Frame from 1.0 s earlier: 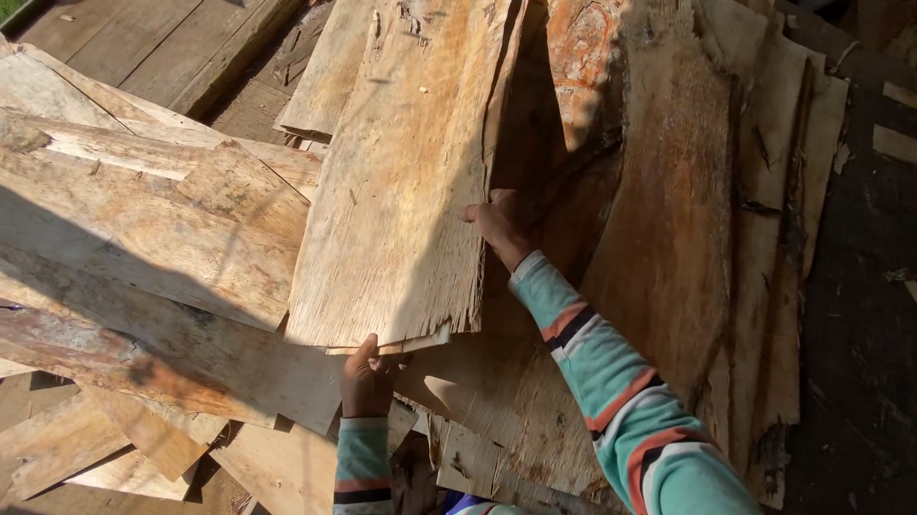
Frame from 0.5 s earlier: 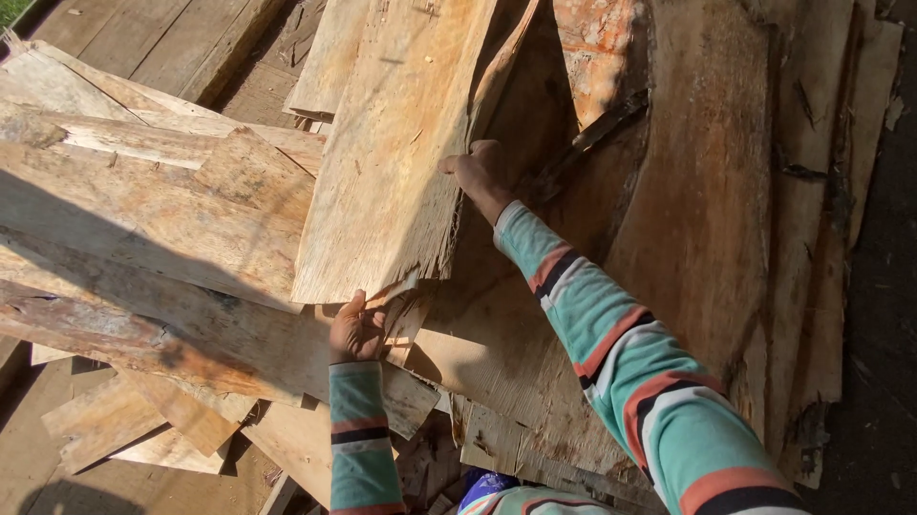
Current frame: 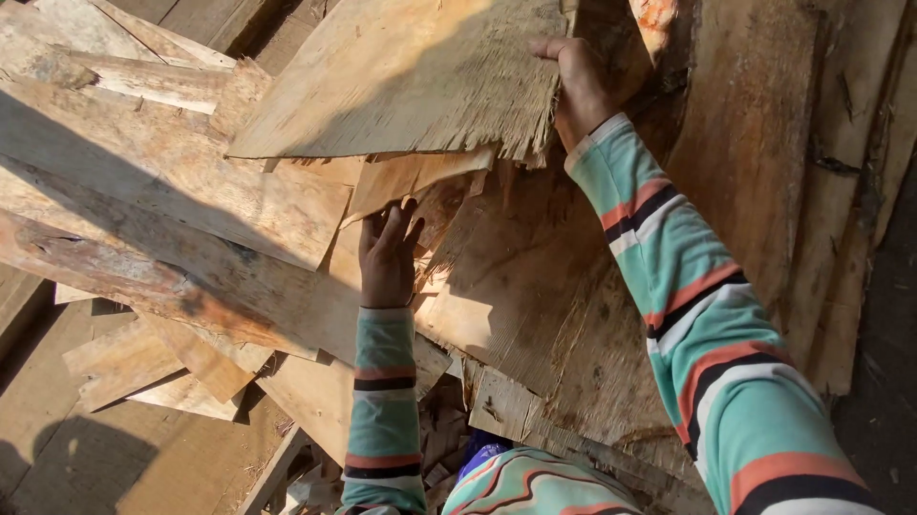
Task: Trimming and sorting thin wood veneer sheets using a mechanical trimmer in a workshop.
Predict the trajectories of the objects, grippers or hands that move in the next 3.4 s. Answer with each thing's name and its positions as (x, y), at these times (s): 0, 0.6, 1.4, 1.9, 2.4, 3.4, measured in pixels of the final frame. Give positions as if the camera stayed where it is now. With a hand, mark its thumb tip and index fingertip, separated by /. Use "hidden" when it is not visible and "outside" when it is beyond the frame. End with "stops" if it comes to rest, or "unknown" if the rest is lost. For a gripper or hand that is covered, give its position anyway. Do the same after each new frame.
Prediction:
bunch of wide pale veneer sheets: (423, 64) (438, 21) (378, 109) (485, 137) stops
long reddish-brown veneer sheet: (745, 157) (745, 157) (745, 157) (745, 157) (745, 157) (780, 193)
left hand: (385, 212)/(387, 194) (418, 139)/(414, 135) (458, 382)/(475, 373) (473, 436)/(491, 435) (573, 352)/(573, 307) (713, 294)/(710, 264)
right hand: (547, 36)/(532, 33) (506, 118)/(499, 125) (561, 170)/(551, 164) (628, 332)/(678, 301) (631, 285)/(683, 254) (813, 349)/(830, 330)

